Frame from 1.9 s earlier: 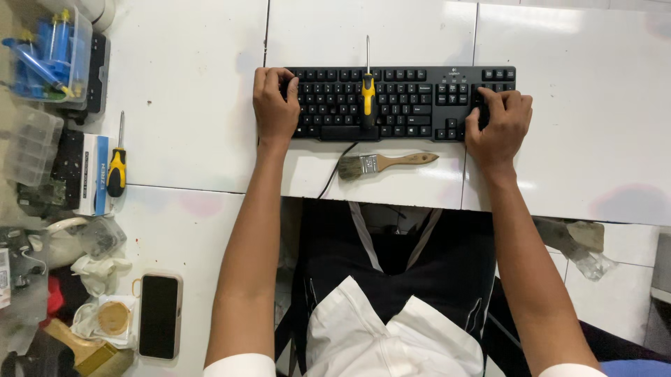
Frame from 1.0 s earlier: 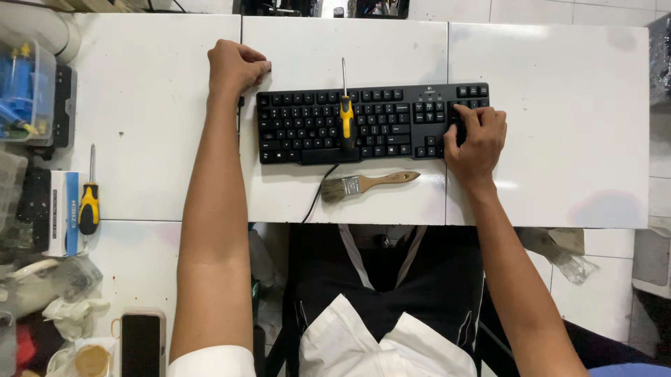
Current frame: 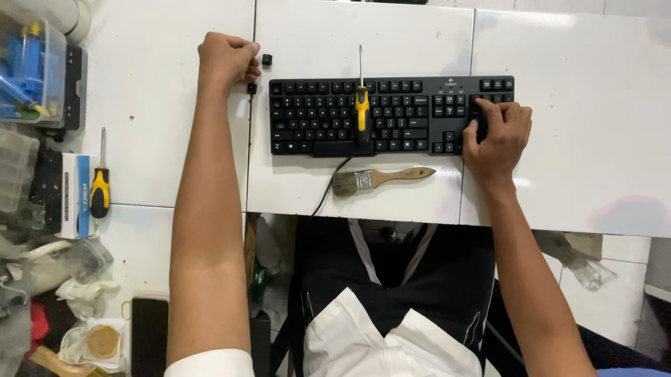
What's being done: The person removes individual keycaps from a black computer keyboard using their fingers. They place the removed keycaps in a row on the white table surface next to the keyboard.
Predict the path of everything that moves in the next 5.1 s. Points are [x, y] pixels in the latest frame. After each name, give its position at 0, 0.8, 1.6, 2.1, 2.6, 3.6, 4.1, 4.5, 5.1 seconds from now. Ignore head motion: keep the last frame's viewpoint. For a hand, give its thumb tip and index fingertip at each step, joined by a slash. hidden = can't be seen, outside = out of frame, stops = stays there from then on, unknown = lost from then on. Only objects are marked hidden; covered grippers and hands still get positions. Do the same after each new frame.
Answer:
left hand: [256, 48]/[259, 55] [251, 119]/[256, 103] [273, 136]/[273, 126] [274, 133]/[275, 127] [271, 135]/[271, 131] [272, 135]/[272, 130] [271, 135]/[271, 131] [269, 134]/[271, 130] [258, 133]/[269, 128]
right hand: [478, 123]/[479, 102] [480, 120]/[479, 99] [481, 118]/[479, 100] [520, 115]/[522, 95] [517, 111]/[514, 102] [515, 112]/[511, 103] stops

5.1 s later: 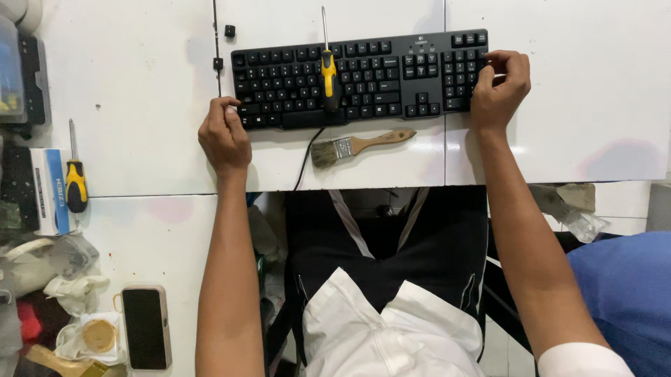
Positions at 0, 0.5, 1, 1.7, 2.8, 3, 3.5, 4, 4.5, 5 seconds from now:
yellow and black screwdriver: [328, 66] [328, 66] [328, 66] [328, 66] [328, 66] [328, 66] [328, 66] [256, 70] [170, 112] [197, 100]
left hand: [227, 111]/[238, 105] [219, 106]/[231, 104] [225, 111]/[236, 111] [234, 108]/[237, 107] [240, 107]/[239, 108] [239, 107]/[240, 107] [287, 105]/[281, 97] [252, 98]/[243, 76] [185, 140]/[169, 119] [321, 119]/[320, 93]
right hand: [493, 71]/[486, 61] [490, 68]/[488, 58] [505, 68]/[498, 55] [506, 66]/[502, 57] [512, 56]/[502, 52] [510, 55]/[500, 52] [509, 52]/[502, 57] [513, 53]/[506, 57] [510, 56]/[501, 60] [509, 56]/[501, 62]

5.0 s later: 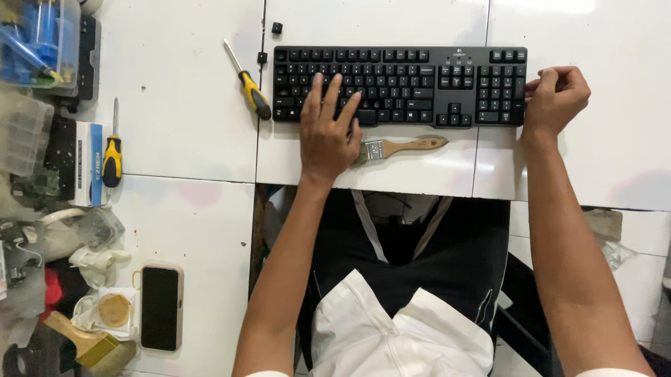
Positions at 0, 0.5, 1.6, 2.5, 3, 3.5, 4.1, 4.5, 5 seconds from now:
black computer keyboard: [399, 86] [402, 88] [416, 93] stops
yellow and black screwdriver: [248, 84] [248, 84] [253, 80] [245, 94] [265, 79] stops
left hand: [356, 119]/[359, 93] [366, 133]/[367, 106] [252, 114]/[245, 97] [256, 114]/[242, 86] [299, 94]/[290, 63] [320, 91]/[304, 64] [322, 89]/[307, 70] [328, 84]/[317, 62] [327, 82]/[318, 61]
right hand: [549, 74]/[540, 79] [529, 59]/[531, 53] [489, 78]/[496, 50] [488, 76]/[497, 50] [488, 75]/[499, 49] [494, 73]/[499, 49] [537, 64]/[523, 53] [498, 62]/[503, 54] [469, 64]/[472, 55]

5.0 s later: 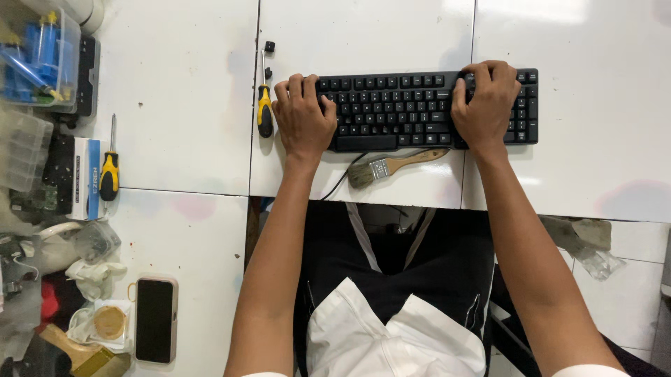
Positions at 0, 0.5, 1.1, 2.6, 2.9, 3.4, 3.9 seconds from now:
black keycap: hidden hidden [301, 45] [298, 27] stops
left hand: [324, 99]/[316, 79] [311, 95]/[315, 86] [297, 44]/[301, 42] [328, 92]/[326, 85] [318, 97]/[319, 85] [328, 68]/[328, 37] [332, 64]/[319, 22]

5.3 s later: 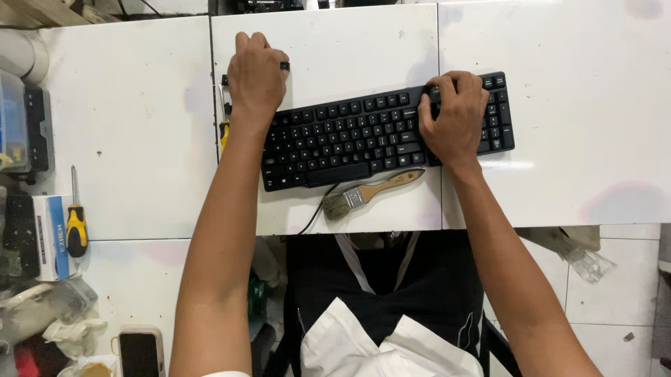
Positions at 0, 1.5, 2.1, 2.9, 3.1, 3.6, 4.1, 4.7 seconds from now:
black keycap: hidden [299, 86] [314, 81] [303, 55] stops
left hand: [283, 71]/[284, 58] [298, 80]/[296, 81] [322, 87]/[312, 72] [307, 74]/[304, 55] [307, 98]/[304, 82] [308, 123]/[305, 120] [334, 84]/[331, 82] [336, 96]/[330, 79]

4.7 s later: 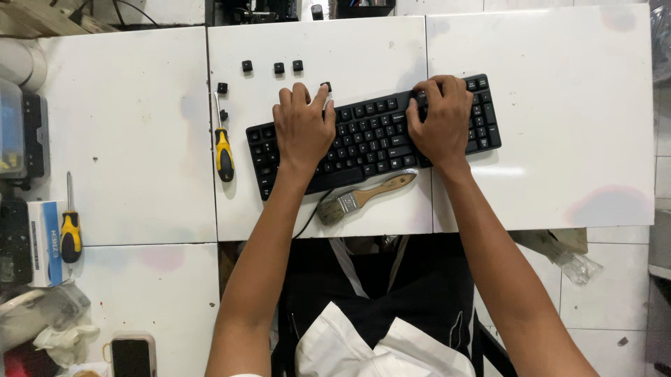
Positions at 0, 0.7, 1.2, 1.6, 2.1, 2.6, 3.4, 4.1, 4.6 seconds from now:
black computer keyboard: [374, 136] [373, 139] [382, 158] stops
black keycap: [326, 87] [315, 62] stops
black keycap: hidden hidden hidden hidden hidden hidden hidden [333, 94] [335, 58]
left hand: [330, 103]/[324, 87] [310, 135]/[303, 115] [321, 147]/[325, 130] [327, 139]/[325, 130] [330, 140]/[324, 131] [326, 137]/[324, 124] [305, 151]/[303, 127] [315, 156]/[301, 129] [314, 155]/[300, 129]
right hand: [414, 100]/[417, 91] [413, 99]/[415, 93] [428, 125]/[431, 119] [428, 127]/[433, 118] [427, 128]/[432, 120] [428, 125]/[430, 117] [324, 145]/[323, 131] [331, 95]/[335, 90] [335, 50]/[337, 47]

